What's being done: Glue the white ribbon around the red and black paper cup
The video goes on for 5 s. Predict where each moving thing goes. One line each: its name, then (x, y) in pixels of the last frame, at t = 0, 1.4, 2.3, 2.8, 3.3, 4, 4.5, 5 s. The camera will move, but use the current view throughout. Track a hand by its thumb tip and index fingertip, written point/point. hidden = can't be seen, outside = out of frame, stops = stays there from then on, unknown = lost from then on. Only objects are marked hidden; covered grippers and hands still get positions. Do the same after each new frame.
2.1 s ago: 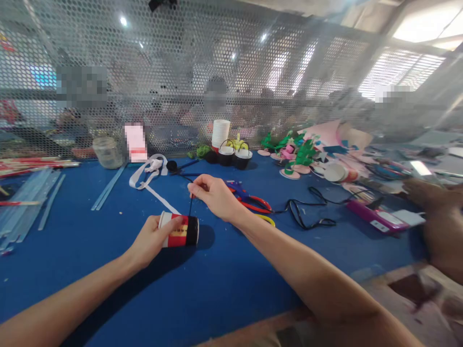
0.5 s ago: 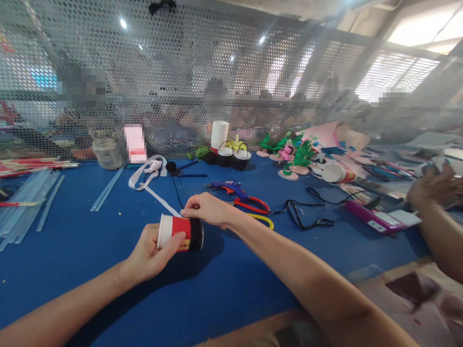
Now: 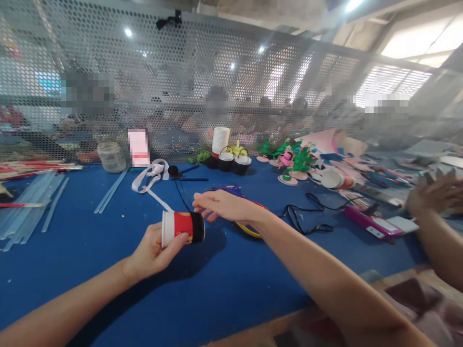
red, white and black paper cup: (183, 228) (188, 240) (181, 232) (178, 227) stops
blue hot glue gun: (231, 190) (231, 190) (228, 183) (222, 202) (219, 219) (218, 225) stops
left hand: (184, 237)/(182, 249) (194, 235)/(182, 252) (185, 227)/(167, 241) (181, 214)/(173, 232) (181, 214)/(182, 228) stops
right hand: (194, 195)/(192, 210) (204, 212)/(186, 215) (230, 193)/(234, 184) (220, 219)/(220, 225) (217, 230)/(221, 237) (221, 233)/(223, 238) stops

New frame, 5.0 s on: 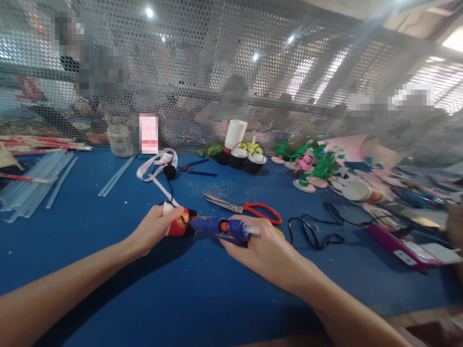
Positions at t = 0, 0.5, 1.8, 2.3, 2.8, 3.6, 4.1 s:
blue hot glue gun: (225, 228) (230, 221) (231, 218) (232, 217) (232, 216) (231, 218) (231, 222)
left hand: (186, 209)/(185, 221) (188, 211)/(176, 229) (188, 215)/(173, 231) (188, 216)/(172, 231) (188, 217)/(172, 233) (189, 215)/(172, 231) (188, 215)/(171, 229)
right hand: (229, 236)/(228, 241) (230, 233)/(233, 239) (231, 230)/(238, 238) (230, 227)/(239, 238) (231, 229)/(243, 241) (234, 232)/(240, 240) (233, 235)/(239, 243)

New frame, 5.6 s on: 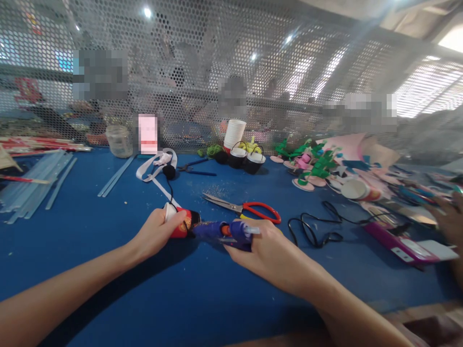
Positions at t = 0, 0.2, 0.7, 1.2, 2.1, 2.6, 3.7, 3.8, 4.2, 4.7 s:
red, white and black paper cup: (182, 223) (182, 223) (184, 225) (185, 226) (185, 224) (183, 227) (188, 231) (188, 229) (191, 234) (194, 238)
blue hot glue gun: (226, 232) (226, 232) (232, 215) (229, 213) (234, 189) (230, 189) (237, 188) stops
black yarn strand: (171, 192) (171, 192) (171, 192) (171, 192) (171, 192) (171, 192) (190, 194) (199, 195) (211, 189) (205, 197)
left hand: (187, 212)/(175, 228) (188, 213)/(175, 229) (187, 221)/(169, 235) (189, 223)/(173, 238) (186, 228)/(180, 243) (185, 233)/(181, 248) (190, 234)/(184, 248) (191, 225)/(179, 243) (194, 223)/(181, 242) (196, 238)/(183, 256)
right hand: (235, 243)/(238, 248) (235, 241)/(242, 248) (233, 229)/(241, 237) (229, 226)/(237, 236) (234, 200)/(237, 203) (230, 198)/(234, 206) (184, 198)/(186, 203) (193, 190)/(194, 196) (205, 184)/(207, 191) (199, 192)/(203, 202)

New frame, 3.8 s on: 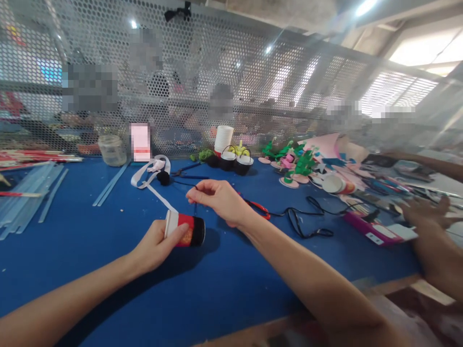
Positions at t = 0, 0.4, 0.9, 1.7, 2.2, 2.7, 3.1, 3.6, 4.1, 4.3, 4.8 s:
red, white and black paper cup: (185, 229) (188, 235) (191, 238) (190, 236) (188, 236) (187, 234) (184, 223) (184, 229) (188, 231) (189, 230) (184, 227)
black yarn strand: (194, 198) (204, 192) (199, 199) (186, 207) (186, 207) (184, 206) (176, 196) stops
left hand: (187, 226)/(178, 244) (191, 223)/(179, 243) (193, 237)/(182, 255) (189, 239)/(178, 258) (188, 236)/(178, 255) (186, 233)/(176, 254) (185, 230)/(190, 237) (188, 217)/(189, 230) (194, 230)/(182, 244) (196, 231)/(185, 245) (189, 229)/(187, 239)
right hand: (188, 193)/(190, 199) (198, 187)/(201, 194) (194, 195)/(198, 205) (185, 213)/(194, 220) (183, 220)/(190, 222) (183, 219)/(189, 225) (203, 204)/(196, 213) (200, 240)/(196, 214) (205, 214)/(191, 216) (204, 216)/(189, 216) (201, 228)/(193, 209)

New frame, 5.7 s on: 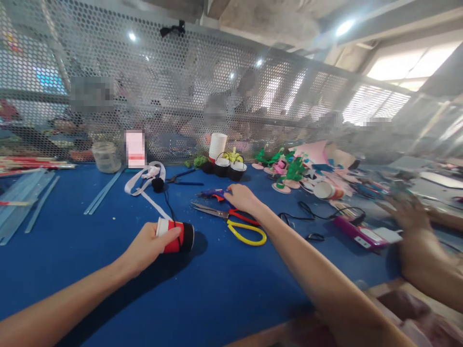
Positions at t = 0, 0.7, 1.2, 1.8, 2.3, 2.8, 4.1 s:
blue hot glue gun: (217, 195) (218, 199) (210, 221) (208, 231) (209, 227) (210, 224) (212, 216)
left hand: (183, 228)/(179, 242) (179, 225)/(172, 238) (176, 220)/(174, 232) (177, 219)/(173, 231) (178, 220)/(174, 232) (177, 222)/(178, 233) (180, 227)/(167, 242)
right hand: (224, 189)/(224, 191) (215, 213)/(216, 216) (211, 234)/(216, 240) (215, 239)/(217, 245) (216, 237)/(219, 242) (217, 235)/(219, 242) (215, 228)/(224, 238)

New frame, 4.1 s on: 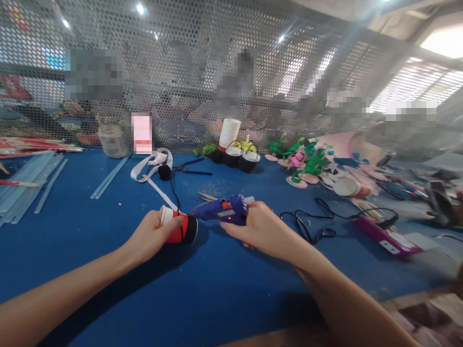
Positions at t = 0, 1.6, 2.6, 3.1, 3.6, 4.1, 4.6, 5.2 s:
blue hot glue gun: (224, 209) (223, 226) (225, 220) (225, 212) (222, 210) (220, 209) (224, 222) (231, 188)
left hand: (186, 218)/(172, 233) (183, 216)/(184, 227) (183, 215)/(180, 229) (185, 217)/(167, 231) (183, 221)/(169, 233) (185, 220)/(169, 234) (183, 215)/(183, 228) (181, 213)/(172, 229)
right hand: (225, 222)/(235, 234) (230, 237)/(237, 244) (229, 233)/(236, 240) (224, 223)/(240, 238) (224, 223)/(235, 234) (222, 222)/(234, 234) (228, 236)/(240, 243) (232, 203)/(235, 202)

